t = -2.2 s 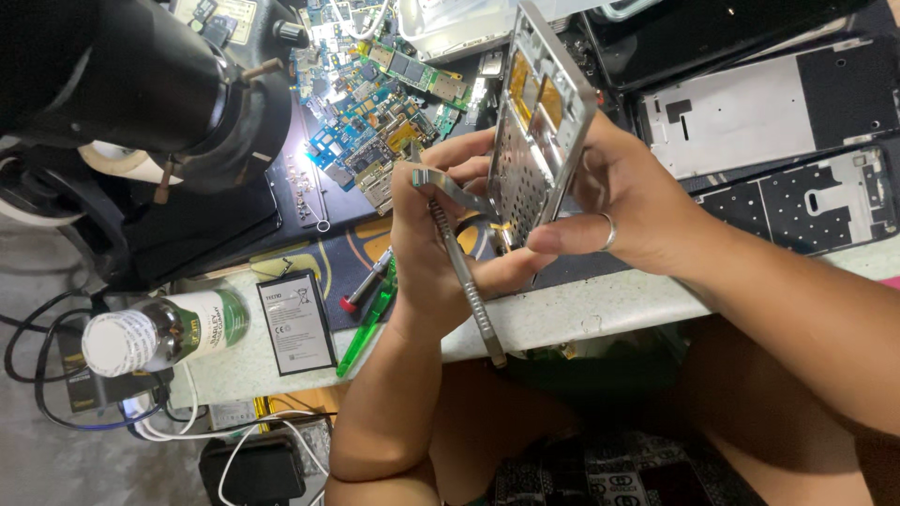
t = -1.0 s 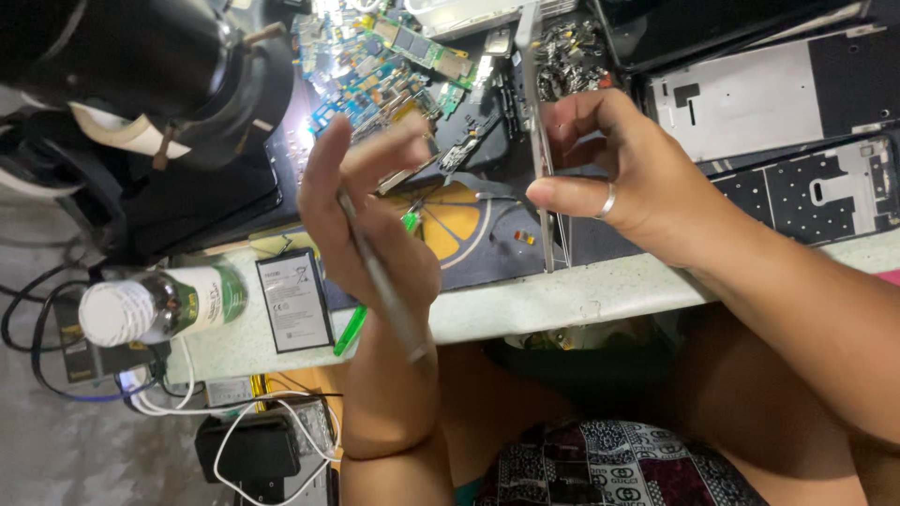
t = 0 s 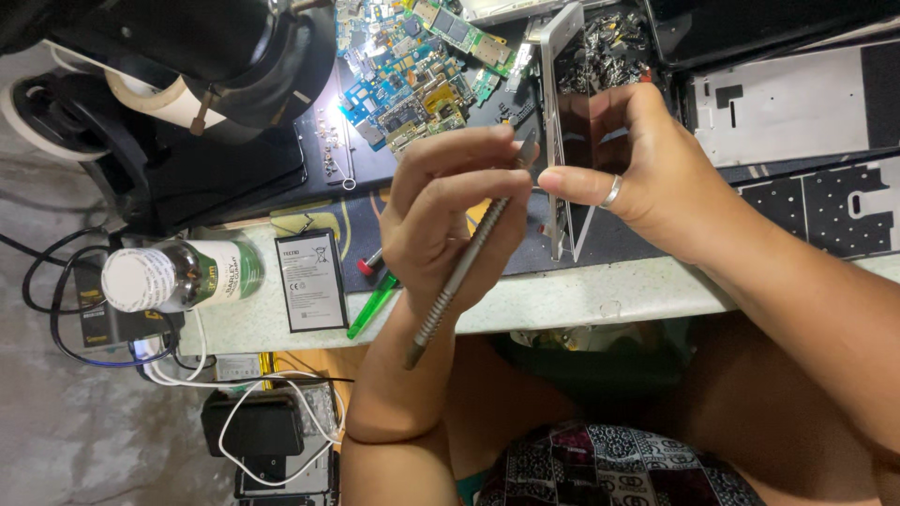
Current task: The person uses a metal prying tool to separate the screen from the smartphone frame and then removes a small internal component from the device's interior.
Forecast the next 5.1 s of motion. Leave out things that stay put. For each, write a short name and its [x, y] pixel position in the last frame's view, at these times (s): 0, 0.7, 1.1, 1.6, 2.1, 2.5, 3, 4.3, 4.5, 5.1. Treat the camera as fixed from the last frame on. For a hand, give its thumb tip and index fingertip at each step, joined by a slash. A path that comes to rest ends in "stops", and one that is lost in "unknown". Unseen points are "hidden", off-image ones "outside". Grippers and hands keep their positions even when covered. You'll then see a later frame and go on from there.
white disassembled smartphone: [565, 134] [552, 136] [557, 128] [548, 134] [543, 153] [547, 158] [562, 156] [547, 186] [551, 179] [566, 175]
metal craft knife prying tool: [465, 260] [461, 273] [465, 284] [474, 293] [471, 294] [463, 290] [416, 247] [479, 298] [459, 289] [440, 278]
left hand: [525, 185]/[511, 176] [525, 179]/[488, 192] [534, 188]/[496, 209] [526, 189]/[500, 209] [517, 178]/[491, 200] [518, 174]/[487, 192] [507, 180]/[471, 171] [535, 191]/[505, 197] [527, 197]/[491, 195] [536, 197]/[495, 178]
right hand: [549, 182]/[590, 113] [533, 209]/[590, 112] [535, 207]/[599, 101] [535, 215]/[595, 109] [533, 241]/[589, 129] [532, 245]/[593, 134] [539, 241]/[612, 128] [527, 243]/[581, 132] [531, 240]/[590, 123] [542, 242]/[607, 114]

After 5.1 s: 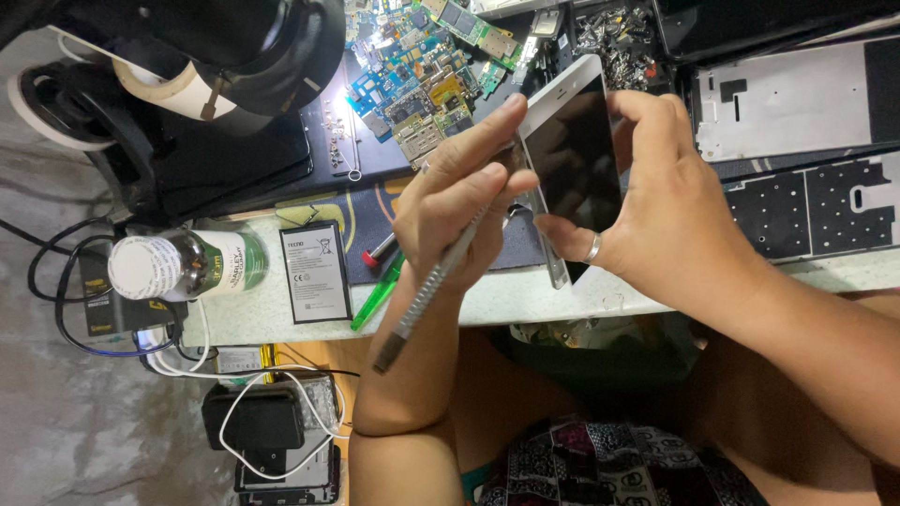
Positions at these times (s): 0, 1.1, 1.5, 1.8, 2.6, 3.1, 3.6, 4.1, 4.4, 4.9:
white disassembled smartphone: [571, 166] [592, 184] [593, 194] [592, 193] [598, 186] [595, 182] [600, 176] [601, 177] [603, 178] [602, 193]
metal craft knife prying tool: [444, 267] [462, 280] [500, 286] [468, 270] [443, 249] [408, 214] [403, 190] [398, 169] [402, 160] [428, 250]
left hand: [542, 187]/[503, 166] [550, 187]/[502, 185] [554, 167]/[503, 184] [552, 170]/[505, 178] [539, 179]/[496, 164] [522, 177]/[493, 159] [525, 180]/[492, 162] [518, 180]/[490, 157] [515, 182]/[491, 153] [523, 215]/[501, 199]
right hand: [545, 233]/[615, 105] [574, 247]/[622, 107] [563, 250]/[619, 117] [565, 244]/[614, 119] [581, 245]/[626, 114] [586, 250]/[613, 116] [594, 246]/[618, 106] [598, 248]/[616, 108] [600, 247]/[619, 108] [602, 257]/[624, 118]

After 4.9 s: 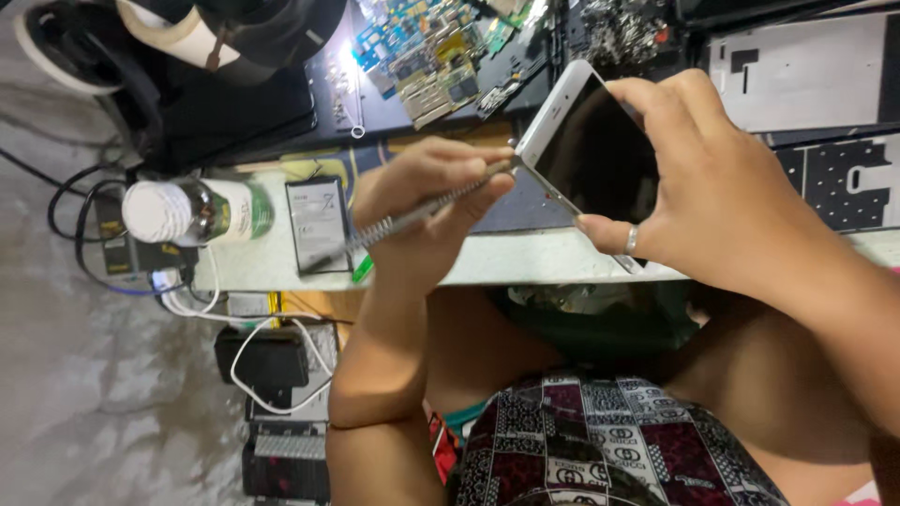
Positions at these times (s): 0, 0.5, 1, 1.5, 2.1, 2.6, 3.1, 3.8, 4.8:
white disassembled smartphone: [593, 162] [580, 202] [579, 207] [581, 205] [571, 213] [569, 223] [562, 217] stops
metal craft knife prying tool: [411, 218] [429, 267] [427, 265] [402, 219] [412, 246] [392, 277] [440, 259] [449, 242] [449, 252]
left hand: [507, 184]/[484, 167] [499, 225]/[469, 216] [497, 226]/[468, 218] [478, 221]/[458, 209] [467, 230]/[452, 225] [443, 240]/[421, 238] [497, 227]/[478, 221] [500, 203]/[485, 202] [502, 210]/[485, 213]
right hand: [590, 228]/[619, 82] [573, 258]/[588, 134] [575, 260]/[593, 135] [585, 269]/[611, 134] [566, 271]/[561, 173] [573, 268]/[553, 189] [566, 263]/[543, 190] stops

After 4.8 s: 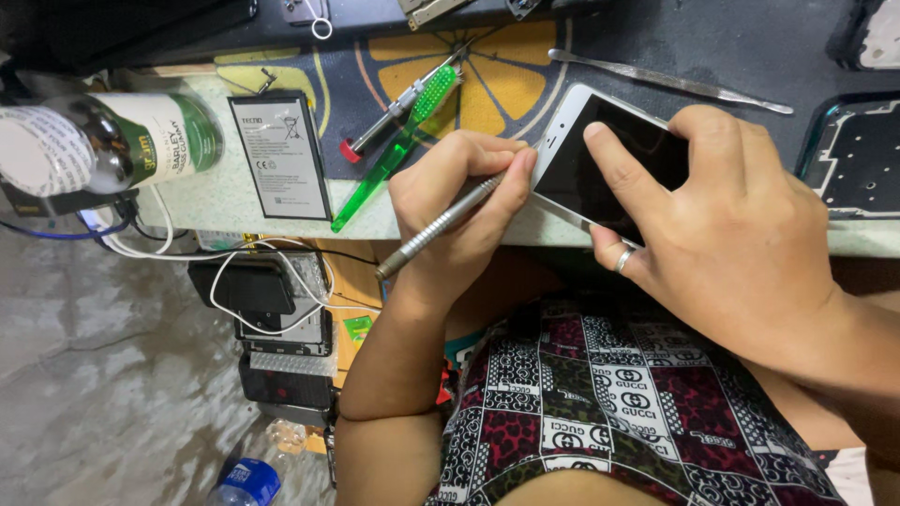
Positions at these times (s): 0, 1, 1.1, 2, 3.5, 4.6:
white disassembled smartphone: [619, 169] [618, 175] [616, 176] [607, 174] [682, 187] [806, 54]
metal craft knife prying tool: [454, 215] [464, 253] [462, 256] [456, 273] [450, 255] [635, 190]
left hand: [532, 158]/[508, 161] [528, 181]/[505, 189] [527, 182]/[504, 191] [520, 192]/[493, 209] [537, 193]/[505, 169] [739, 266]/[644, 143]
right hand: [606, 232]/[593, 134] [608, 234]/[592, 137] [608, 233]/[593, 138] [601, 232]/[587, 134] [669, 175]/[647, 86] outside

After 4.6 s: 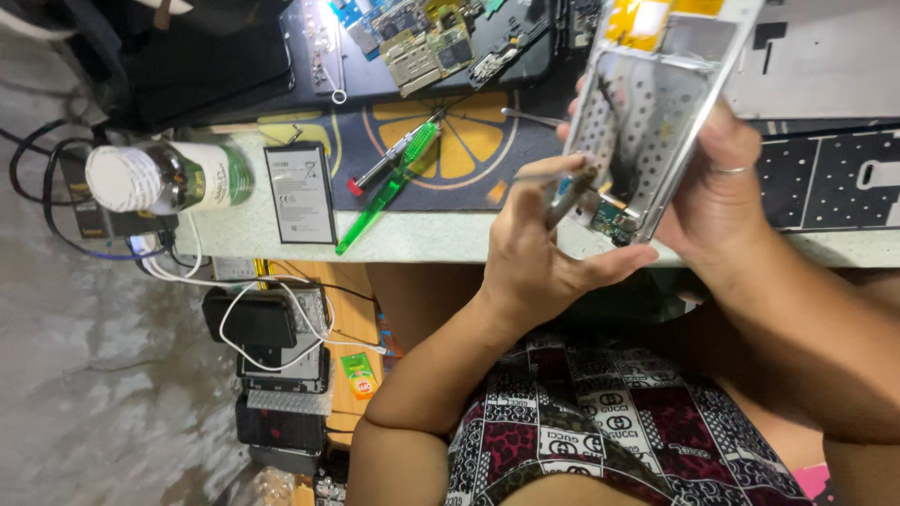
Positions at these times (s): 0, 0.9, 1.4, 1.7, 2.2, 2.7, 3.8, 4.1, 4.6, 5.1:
white disassembled smartphone: [654, 101] [672, 107] [657, 142] [628, 153] [615, 181] [613, 181] [570, 246] [569, 264] stops
metal craft knife prying tool: [565, 200] [598, 256] [420, 272] [481, 211] [561, 240] [584, 229] [552, 252] [541, 258] [535, 249] [538, 247]
left hand: [649, 255]/[566, 165] [653, 261]/[583, 140] [468, 225]/[448, 172] [519, 181]/[519, 146] [576, 204]/[584, 193] [581, 213]/[601, 192] [561, 239]/[558, 222] [562, 252]/[548, 235] [556, 244]/[538, 234] [557, 244]/[540, 232]
right hand: [719, 114]/[608, 71] [713, 148]/[651, 95] [758, 113]/[594, 111] [707, 123]/[583, 139] [699, 158]/[579, 166] [703, 166]/[590, 171] [613, 214]/[558, 228] [608, 232]/[557, 248] stops

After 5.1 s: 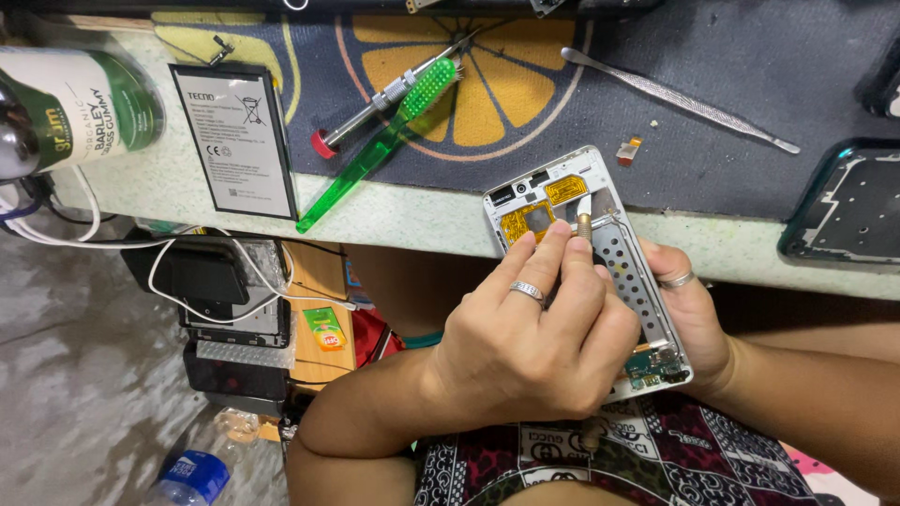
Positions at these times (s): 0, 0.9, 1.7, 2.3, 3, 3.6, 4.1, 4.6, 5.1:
white disassembled smartphone: [589, 275] [595, 271] [599, 274] [600, 273] [639, 244] [642, 241] [676, 224] [675, 212] [677, 208]
metal craft knife prying tool: [588, 302] [420, 245] [379, 217] [379, 221] [416, 331] [487, 295] [582, 431] outside outside
left hand: [614, 302]/[594, 283] [471, 239]/[452, 224] [449, 197]/[410, 182] [447, 199]/[409, 186] [508, 297]/[449, 283] [604, 252]/[549, 251] [672, 406]/[630, 320] [623, 352]/[624, 342] [636, 351]/[631, 338]
right hand: [643, 242]/[580, 245] [652, 235]/[542, 244] [653, 235]/[540, 245] [654, 236]/[536, 256] [617, 279]/[644, 144] [637, 231]/[635, 134] [717, 211]/[681, 100] [747, 184]/[698, 90] [753, 172]/[700, 103]

